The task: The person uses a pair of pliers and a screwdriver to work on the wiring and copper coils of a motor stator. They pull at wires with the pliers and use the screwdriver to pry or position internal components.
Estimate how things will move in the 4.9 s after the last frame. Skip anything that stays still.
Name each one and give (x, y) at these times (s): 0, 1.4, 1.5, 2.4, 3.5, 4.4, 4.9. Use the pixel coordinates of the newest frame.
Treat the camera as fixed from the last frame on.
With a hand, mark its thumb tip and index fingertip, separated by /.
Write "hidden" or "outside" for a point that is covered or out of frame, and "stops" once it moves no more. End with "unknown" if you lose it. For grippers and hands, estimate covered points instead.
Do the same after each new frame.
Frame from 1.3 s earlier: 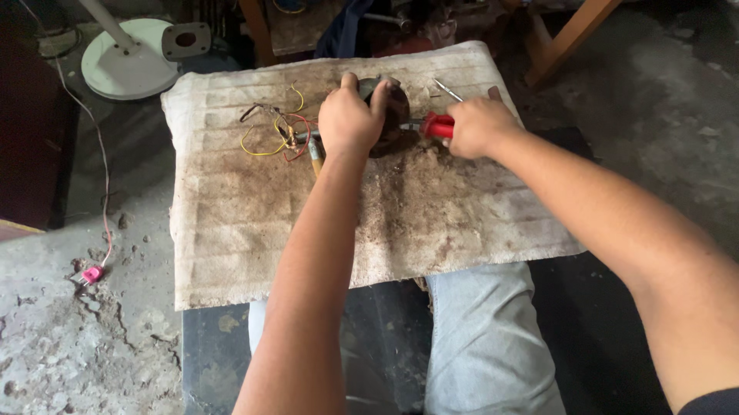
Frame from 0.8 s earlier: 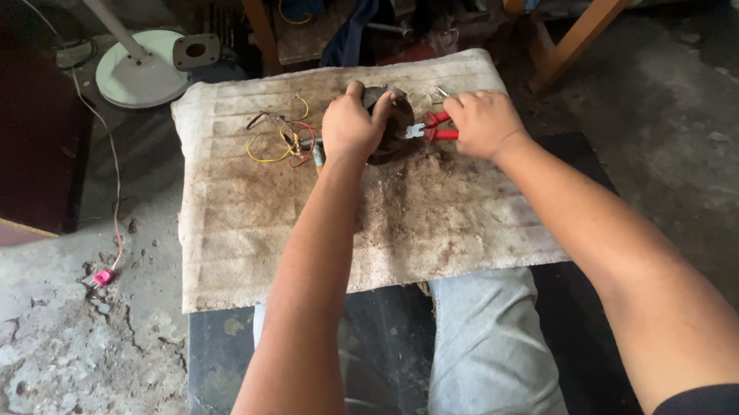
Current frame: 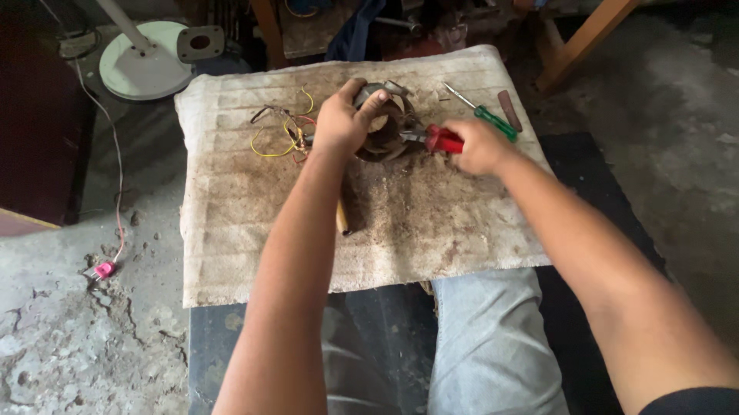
round metal motor stator: (382, 121) (402, 114) (401, 115) (383, 119) stops
red-handled pliers: (443, 139) (460, 129) (459, 130) (455, 129) (461, 124) stops
green-handled screwdriver: (480, 112) (480, 112) (480, 112) (480, 112) (464, 104) (455, 147) (456, 149)
left hand: (387, 93)/(366, 84) (409, 138)/(396, 118) (413, 133)/(400, 113) (395, 149)/(380, 120) (396, 150)/(383, 117) stops
right hand: (456, 158)/(443, 140) (448, 140)/(459, 129) (447, 140)/(459, 131) (449, 135)/(463, 129) (471, 105)/(467, 99) (470, 125)/(467, 127) (458, 125)/(455, 130)

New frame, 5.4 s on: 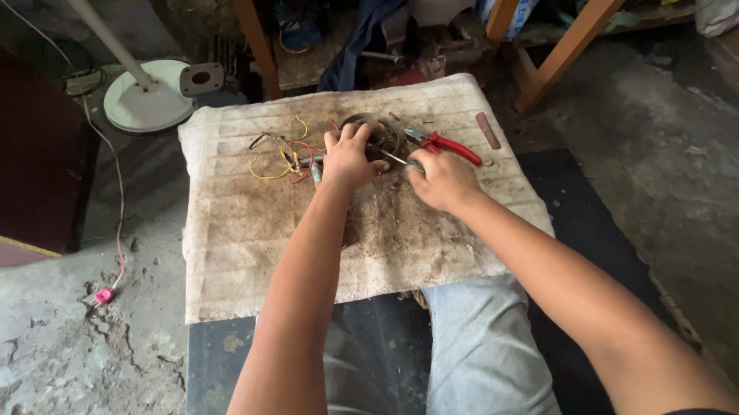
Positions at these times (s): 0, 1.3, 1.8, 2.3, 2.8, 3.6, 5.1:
green-handled screwdriver: (411, 164) (437, 142) (441, 136) (441, 136) (457, 131) (464, 161) (464, 161)
left hand: (385, 171)/(377, 127) (391, 176)/(354, 115) (381, 143)/(356, 116) (379, 145)/(372, 141) (383, 146)/(375, 140) (382, 155)/(375, 144) (386, 159)/(376, 144)
right hand: (411, 167)/(415, 164) (428, 141)/(436, 146) (439, 150)/(444, 129) (438, 149)/(439, 128) (420, 156)/(420, 140) (385, 144)/(382, 134) (386, 141)/(387, 135)

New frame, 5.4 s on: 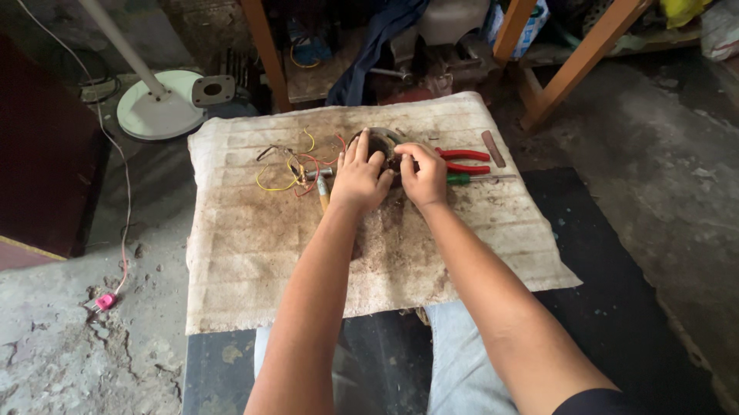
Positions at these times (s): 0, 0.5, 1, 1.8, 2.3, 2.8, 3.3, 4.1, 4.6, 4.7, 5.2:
left hand: (391, 174)/(381, 159) (391, 172)/(382, 155) (391, 172)/(382, 158) (385, 174)/(381, 157) (391, 162)/(384, 162) (386, 163)/(385, 154) (378, 161)/(382, 152) (390, 167)/(388, 157) stops
right hand: (404, 153)/(399, 146) (394, 157)/(392, 153) (393, 158)/(391, 152) (393, 165)/(391, 155) (405, 153)/(396, 148) (405, 152)/(396, 149) (398, 160)/(397, 150) (393, 162)/(390, 153) (395, 158)/(395, 152) (394, 157)/(396, 153) (400, 161)/(396, 155)

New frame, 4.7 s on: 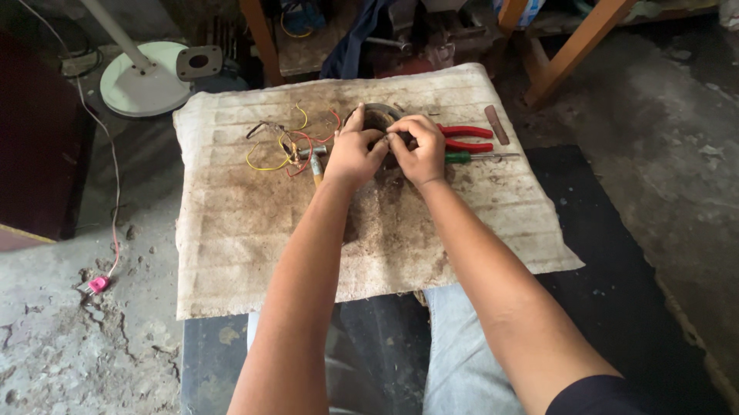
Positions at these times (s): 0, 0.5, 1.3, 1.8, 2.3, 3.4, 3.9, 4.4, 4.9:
left hand: (386, 146)/(386, 135) (386, 145)/(386, 135) (388, 143)/(387, 135) (385, 150)/(385, 137) (390, 140)/(382, 137) (385, 145)/(378, 120) (379, 147)/(378, 132) (382, 146)/(382, 131) (384, 147)/(386, 136)
right hand: (391, 134)/(393, 129) (397, 139)/(393, 132) (392, 138)/(392, 131) (397, 141)/(391, 132) (389, 139)/(388, 133) (401, 141)/(389, 131) (408, 122)/(403, 119) (391, 136)/(391, 128) (388, 135)/(393, 131)

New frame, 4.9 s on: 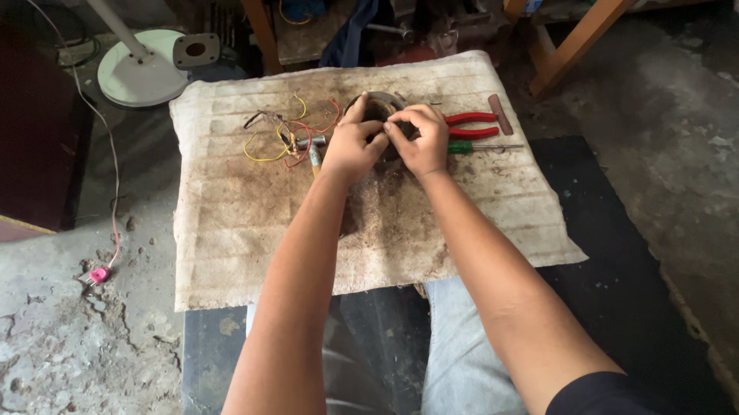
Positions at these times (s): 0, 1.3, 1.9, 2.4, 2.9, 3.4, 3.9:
left hand: (384, 137)/(387, 126) (381, 139)/(382, 124) (379, 141)/(383, 125) (379, 138)/(375, 106) (358, 131)/(364, 123) (365, 130)/(365, 126) (379, 125)/(380, 125)
right hand: (388, 125)/(393, 121) (397, 125)/(399, 106) (396, 129)/(395, 112) (401, 122)/(399, 106) (397, 126)/(397, 106) (395, 123)/(398, 115) (397, 125)/(398, 119)

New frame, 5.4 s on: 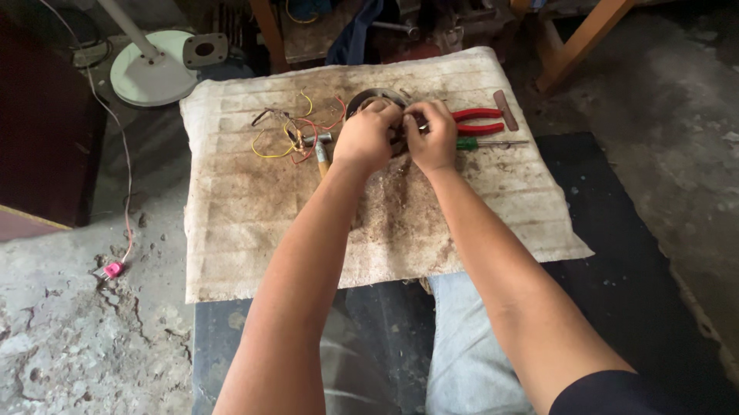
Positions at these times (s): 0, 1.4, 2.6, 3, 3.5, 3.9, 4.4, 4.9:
left hand: (389, 136)/(399, 117) (396, 132)/(364, 128) (401, 128)/(350, 113) (399, 129)/(349, 111) (400, 129)/(346, 107) (391, 131)/(345, 108) (376, 133)/(382, 123) (397, 124)/(387, 119)
right hand: (407, 117)/(409, 108) (411, 120)/(407, 101) (402, 123)/(396, 111) (405, 122)/(396, 116) (405, 123)/(395, 117) (402, 119)/(397, 115) (404, 116)/(415, 101) (416, 110)/(428, 100)

